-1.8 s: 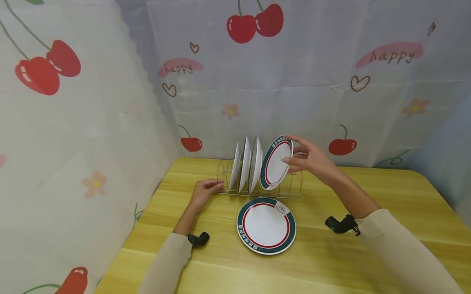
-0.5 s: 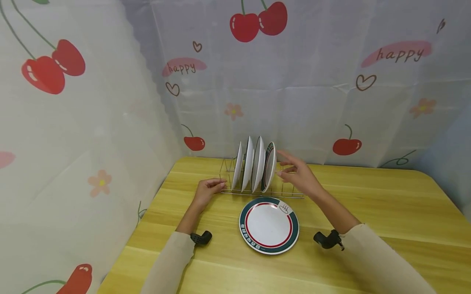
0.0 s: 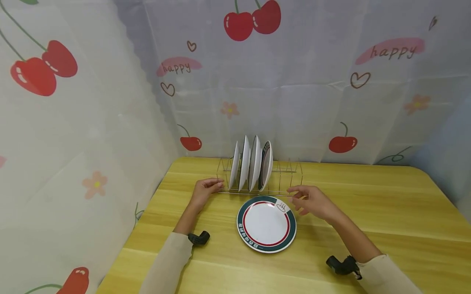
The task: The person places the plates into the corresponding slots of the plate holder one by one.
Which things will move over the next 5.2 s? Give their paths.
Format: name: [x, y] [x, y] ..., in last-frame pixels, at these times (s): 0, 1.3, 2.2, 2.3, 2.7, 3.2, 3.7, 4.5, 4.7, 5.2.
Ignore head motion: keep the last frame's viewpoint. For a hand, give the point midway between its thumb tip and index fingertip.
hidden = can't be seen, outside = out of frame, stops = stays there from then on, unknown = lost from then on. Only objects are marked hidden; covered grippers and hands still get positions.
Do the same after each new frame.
white plate with teal and red rim: [266, 224] [283, 217] [297, 205] [298, 204] [301, 193] [303, 178] [299, 166] [288, 160] [284, 161] [277, 165]
right hand: [289, 196] [297, 199] [311, 183] [312, 182] [319, 174] [321, 163] [312, 150] [297, 145] [290, 146] [280, 152]

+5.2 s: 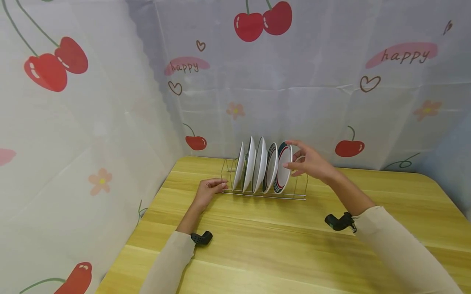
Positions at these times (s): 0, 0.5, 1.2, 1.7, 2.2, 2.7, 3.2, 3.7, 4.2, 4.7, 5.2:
white plate with teal and red rim: [271, 167] [271, 167] [271, 167] [271, 167] [271, 167] [277, 169] [280, 169] [280, 169] [283, 169] [287, 170] [291, 170]
white plate with teal and red rim: [283, 167] [282, 168] [282, 168] [282, 168] [282, 168] [288, 167] [291, 167] [291, 167] [294, 166] [297, 166] [299, 166]
metal wire plate rack: [264, 183] [264, 183] [264, 183] [264, 183] [265, 182] [269, 183] [271, 184] [270, 184] [272, 185] [272, 190] [274, 191]
left hand: [228, 183] [228, 183] [228, 183] [227, 181] [228, 183] [233, 192] [229, 186] [224, 167] [225, 170] [229, 180] [227, 175]
right hand: [287, 154] [285, 154] [314, 159] [311, 178] [310, 178] [314, 175] [320, 166] [298, 175] [299, 174] [303, 173] [311, 169]

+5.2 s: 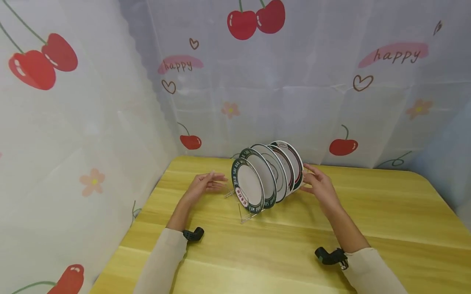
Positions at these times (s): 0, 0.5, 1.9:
white plate with teal and red rim: [285, 169] [285, 169] [282, 153]
white plate with teal and red rim: [293, 165] [293, 165] [284, 147]
left hand: [222, 174] [234, 148] [242, 166]
right hand: [305, 167] [303, 180] [307, 170]

